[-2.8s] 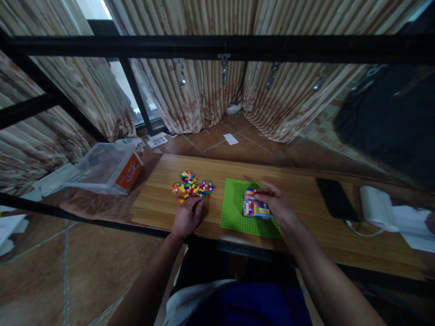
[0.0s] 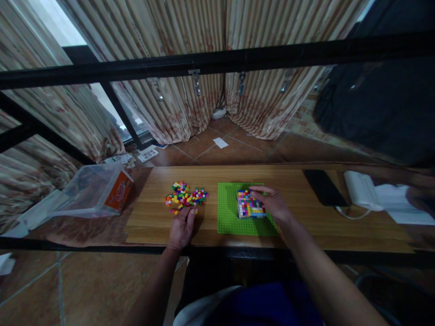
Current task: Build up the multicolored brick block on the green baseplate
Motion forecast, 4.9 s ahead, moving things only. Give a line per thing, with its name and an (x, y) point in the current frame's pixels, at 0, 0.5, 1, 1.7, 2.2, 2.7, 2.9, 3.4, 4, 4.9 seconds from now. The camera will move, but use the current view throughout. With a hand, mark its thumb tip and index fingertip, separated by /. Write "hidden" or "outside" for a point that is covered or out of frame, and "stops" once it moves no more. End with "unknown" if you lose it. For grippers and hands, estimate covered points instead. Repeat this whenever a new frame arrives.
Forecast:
small orange-red brick: hidden hidden hidden hidden hidden hidden hidden (201, 212) (224, 224) (247, 194)
left hand: (194, 210)/(198, 209) (195, 210)/(198, 210) (196, 211)/(198, 210) (197, 212)/(199, 210) (193, 211)/(198, 211) (189, 210)/(194, 210) (190, 210)/(195, 210) (198, 213)/(202, 211) (225, 224)/(226, 225) (210, 222)/(212, 218)
right hand: (251, 192)/(250, 189) (247, 194)/(246, 190) (249, 194)/(247, 191) (250, 193)/(246, 191) (237, 201)/(231, 199) (204, 207)/(201, 206) (201, 206)/(199, 205) (204, 213)/(199, 207) (226, 225)/(220, 227) (250, 193)/(247, 194)

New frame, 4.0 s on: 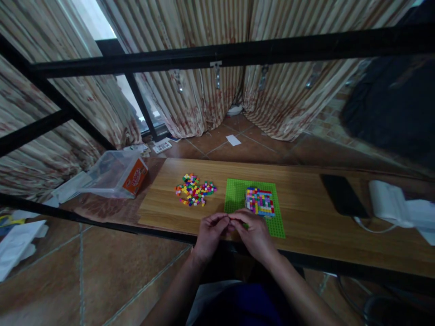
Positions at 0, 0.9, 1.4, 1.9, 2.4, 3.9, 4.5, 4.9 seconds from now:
small orange-red brick: (230, 217) (256, 191) (262, 189) (256, 190) hidden hidden hidden hidden
left hand: (232, 217)/(232, 219) (217, 215)/(218, 211) stops
right hand: (232, 219)/(226, 220) (259, 191)/(256, 192) (262, 189)/(261, 187) (257, 188)/(256, 189) (275, 186)/(270, 187) (266, 193)/(264, 190) (265, 192)/(261, 191) (263, 191)/(259, 191)

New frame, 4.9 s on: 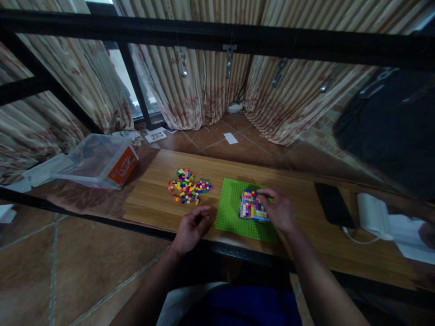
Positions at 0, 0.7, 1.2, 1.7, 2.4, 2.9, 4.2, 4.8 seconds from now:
small red brick: hidden hidden hidden hidden hidden (199, 200) (259, 196) (263, 190)
left hand: (211, 218)/(212, 210) (210, 217)/(212, 210) (210, 218)/(212, 209) (210, 217)/(211, 210) (202, 229)/(207, 231) (204, 230)/(208, 230) (208, 225)/(210, 225) (208, 225)/(210, 225)
right hand: (260, 195)/(256, 194) (260, 193)/(257, 192) (259, 195)/(256, 193) (261, 194)/(258, 192) (194, 204)/(196, 203) (205, 203)/(198, 202) (261, 197)/(258, 186) (265, 190)/(263, 188)

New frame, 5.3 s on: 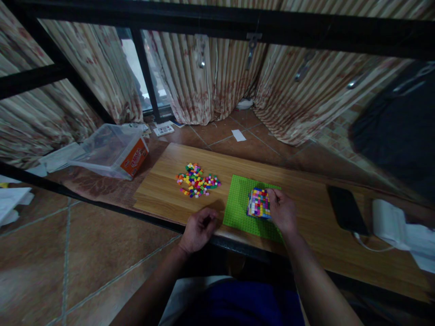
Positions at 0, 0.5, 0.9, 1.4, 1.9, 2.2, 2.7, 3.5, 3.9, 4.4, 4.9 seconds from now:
small white brick: hidden hidden hidden hidden (199, 191) (238, 195) (274, 192) (270, 191) (271, 191) hidden hidden
left hand: (216, 220)/(217, 219) (214, 218)/(216, 217) (182, 206)/(186, 201) (178, 194)/(182, 184) stops
right hand: (269, 189)/(263, 192) (276, 189)/(267, 190) (267, 200)/(260, 195) (202, 196)/(199, 193) (200, 190)/(198, 192) (240, 197)/(237, 195) (277, 193)/(272, 194) (273, 192)/(268, 194) (272, 192)/(267, 194) (288, 193)/(282, 191) (214, 208)/(210, 207)

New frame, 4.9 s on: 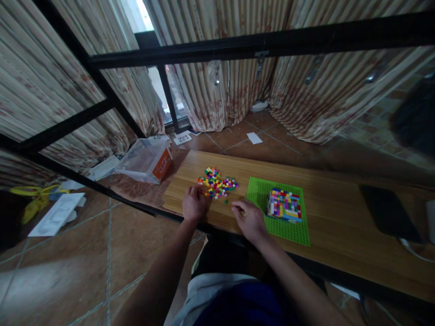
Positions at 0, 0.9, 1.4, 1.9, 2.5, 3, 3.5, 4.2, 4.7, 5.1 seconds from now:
small green brick: (226, 201) (228, 207) (293, 199) (288, 195) (292, 195) (291, 195) hidden hidden hidden hidden
small pale brick: hidden hidden hidden hidden hidden hidden hidden (226, 194) (228, 198) (272, 203)
right hand: (233, 207)/(229, 207) (229, 206)/(229, 210) (296, 200)/(292, 199) (294, 195)/(288, 196) (295, 196)/(292, 191) (293, 194)/(292, 189) (297, 195)/(298, 191) (232, 200)/(226, 198) (228, 199)/(225, 202) (273, 206)/(268, 204)

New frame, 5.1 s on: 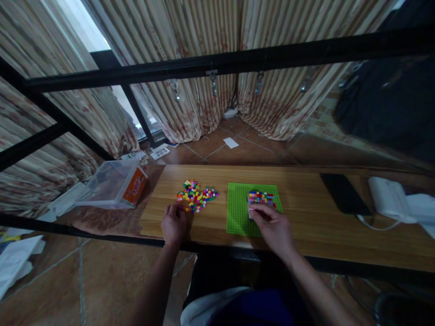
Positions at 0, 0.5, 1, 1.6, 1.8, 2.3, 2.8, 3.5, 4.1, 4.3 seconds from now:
small pale brick: (250, 208) (274, 194) (268, 191) (269, 191) (269, 191) hidden hidden hidden hidden hidden
small white brick: hidden hidden hidden hidden hidden hidden (198, 211) (198, 208) (245, 209) (271, 200)
right hand: (251, 211)/(247, 210) (277, 194)/(271, 191) (270, 193)/(261, 185) (269, 191)/(265, 183) (269, 192)/(266, 185) (274, 191)/(272, 184) (223, 215)/(217, 216) (200, 211)/(196, 216) (248, 211)/(241, 209) (274, 202)/(267, 198)

